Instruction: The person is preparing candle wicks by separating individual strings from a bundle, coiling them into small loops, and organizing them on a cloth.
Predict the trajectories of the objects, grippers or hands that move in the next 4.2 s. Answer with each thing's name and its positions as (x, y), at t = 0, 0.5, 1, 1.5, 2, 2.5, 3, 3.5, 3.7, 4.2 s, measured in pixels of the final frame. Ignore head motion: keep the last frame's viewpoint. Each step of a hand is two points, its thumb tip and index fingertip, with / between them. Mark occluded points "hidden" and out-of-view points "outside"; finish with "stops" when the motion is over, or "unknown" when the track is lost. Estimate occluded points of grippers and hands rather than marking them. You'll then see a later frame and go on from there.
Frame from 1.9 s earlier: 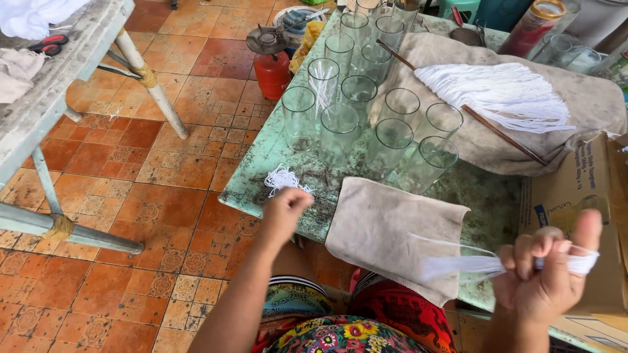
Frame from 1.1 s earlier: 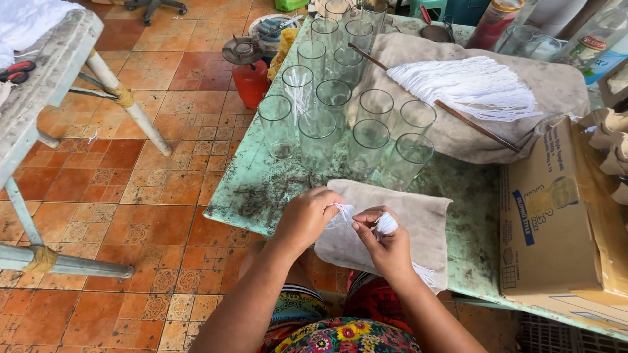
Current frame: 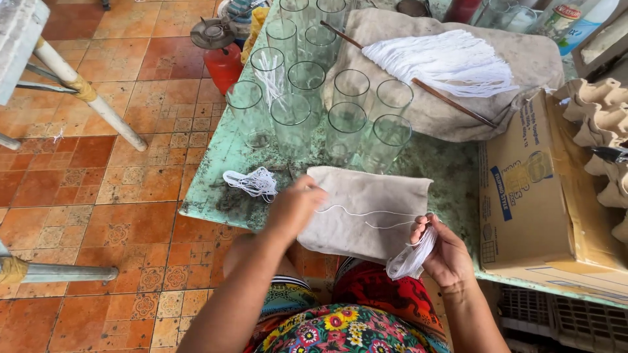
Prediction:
bundle of white wick strings: (412, 257) (417, 258) (420, 259) (415, 261) (444, 253) (394, 225) (390, 221) (379, 220) (383, 224) (388, 225)
left hand: (307, 198)/(318, 188) (365, 223)/(360, 225) (316, 202)/(313, 201) (313, 215)/(308, 218) (308, 210)/(309, 208) (366, 221)/(379, 205) (353, 221)/(351, 225) (346, 214)/(344, 215) (345, 221)/(346, 217) (354, 224)/(349, 228)
right hand: (432, 220)/(428, 218) (437, 222)/(435, 217) (443, 227)/(444, 218) (432, 229)/(430, 222) (458, 226)/(458, 227) (366, 226)/(363, 222) (367, 216)/(363, 213) (355, 222)/(354, 223) (360, 223)/(357, 224) (361, 222)/(362, 226)

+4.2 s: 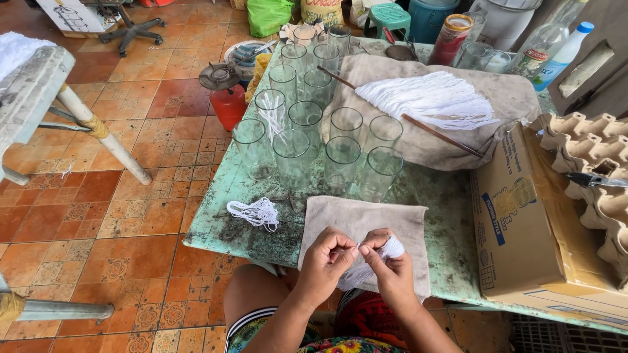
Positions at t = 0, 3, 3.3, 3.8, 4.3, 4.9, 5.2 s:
bundle of white wick strings: (389, 250) (386, 221) (393, 221) (390, 220) (348, 213) (394, 251) (408, 268)
small tangle of white strings: (254, 213) (254, 213) (264, 208) (287, 208) (265, 211) (289, 220) (281, 216)
left hand: (356, 250)/(352, 254) outside (274, 234)/(277, 220) (292, 198)/(291, 198) (328, 210)/(330, 209) (281, 210)/(283, 208) (264, 205)/(271, 193)
right hand: (363, 248)/(364, 252) (365, 227)/(363, 214) (371, 222)/(370, 208) (369, 220)/(368, 210) (323, 222)/(325, 201) (398, 221)/(394, 225) (424, 239)/(420, 242)

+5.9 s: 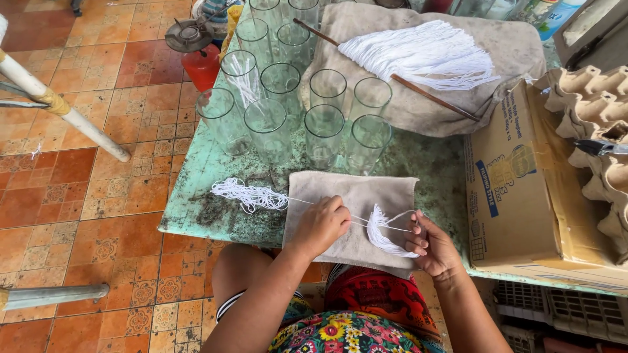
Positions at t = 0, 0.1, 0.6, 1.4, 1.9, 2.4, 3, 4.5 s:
bundle of white wick strings: (385, 241) (385, 241) (385, 241) (414, 245) (374, 228) (350, 252) (371, 229) (367, 208)
small tangle of white strings: (249, 195) (249, 195) (249, 195) (249, 195) (249, 195) (249, 195) (249, 195) (227, 192)
left hand: (346, 222)/(342, 224) (338, 221)/(334, 223) (298, 230)/(293, 233) (285, 212)/(285, 212) (348, 232)/(352, 212) (348, 247)/(349, 245) (338, 236)/(336, 235) (277, 198)/(275, 194)
right hand: (418, 212)/(412, 216) (424, 212)/(419, 218) (430, 214)/(429, 221) (445, 210)/(442, 210) (348, 227)/(347, 225) (344, 234)/(337, 236) (347, 229)/(345, 231) (338, 217)/(336, 202)

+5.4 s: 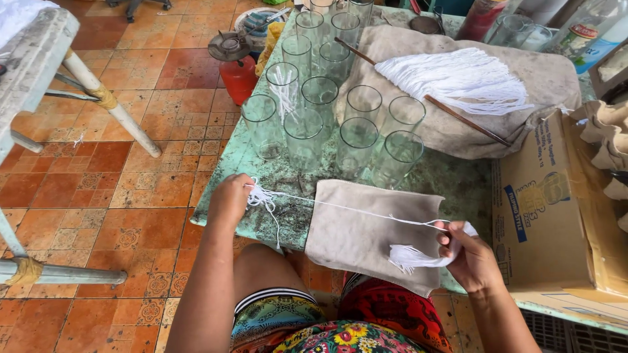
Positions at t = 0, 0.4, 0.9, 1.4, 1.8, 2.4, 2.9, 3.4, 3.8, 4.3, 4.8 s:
bundle of white wick strings: (427, 259) (431, 270) (441, 250) (419, 256) (423, 272) (439, 274) (438, 274) (523, 256) (425, 256) (389, 259) (412, 247)
left hand: (250, 188)/(253, 186) (297, 190)/(303, 180) (388, 238)/(388, 237) (350, 240)/(350, 240) (349, 239)/(345, 240) (329, 219)/(324, 218) (327, 225)/(323, 226) (325, 225)/(326, 224) (384, 242)/(388, 226) (391, 258)/(392, 255) (373, 239)/(375, 234)
right hand: (451, 227)/(449, 226) (451, 242)/(450, 240) (416, 244)/(415, 243) (404, 258)/(404, 255) (446, 242)/(439, 231) (470, 243)/(463, 233) (473, 243)/(466, 232) (477, 237)/(496, 217) (392, 239)/(409, 218) (381, 250)/(376, 254) (387, 240)/(386, 239)

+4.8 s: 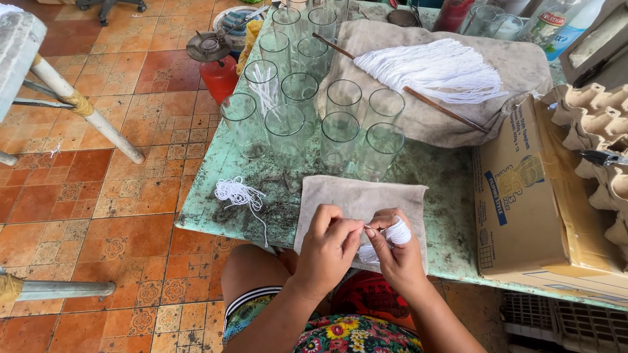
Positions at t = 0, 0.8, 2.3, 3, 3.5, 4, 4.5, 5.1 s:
bundle of white wick strings: (394, 234) (384, 239) (303, 226) (434, 249) (399, 228) (398, 224) (419, 250) (423, 252)
left hand: (357, 229)/(358, 224) (365, 231)/(364, 233) (277, 218)/(275, 221) (255, 205)/(258, 201) (369, 237)/(372, 212) (329, 205)/(332, 203) (322, 204)/(319, 205) (316, 211)/(313, 210)
right hand: (371, 229)/(369, 229) (397, 221)/(393, 225) (284, 240)/(277, 229) (446, 217)/(444, 219) (373, 229)/(370, 226) (380, 227)/(380, 225) (438, 219)/(432, 204) (447, 220)/(443, 207)

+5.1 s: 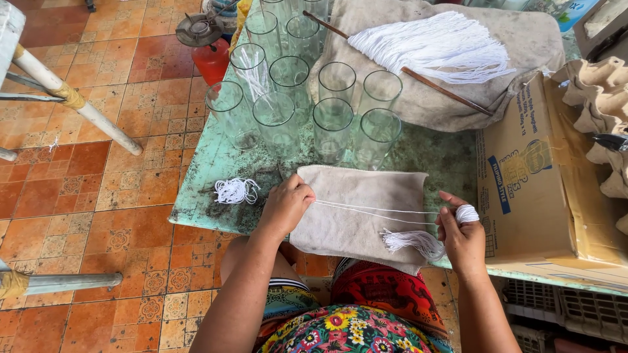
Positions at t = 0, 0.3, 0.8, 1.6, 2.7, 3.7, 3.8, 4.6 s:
bundle of white wick strings: (422, 242) (424, 243) (467, 230) (405, 218) (385, 222) (372, 230) (371, 232) (354, 242)
left hand: (312, 201)/(309, 200) (312, 204)/(306, 206) (307, 205)/(306, 205) (359, 219)/(355, 221) (347, 215)/(346, 215) (351, 219)/(353, 217) (355, 220)/(357, 217) (334, 220)/(337, 225)
right hand: (448, 209)/(443, 195) (451, 211)/(447, 194) (471, 202)/(491, 180) (370, 215)/(373, 203) (359, 217)/(357, 219) (376, 212)/(374, 221) (379, 212)/(377, 222) (358, 232)/(345, 205)

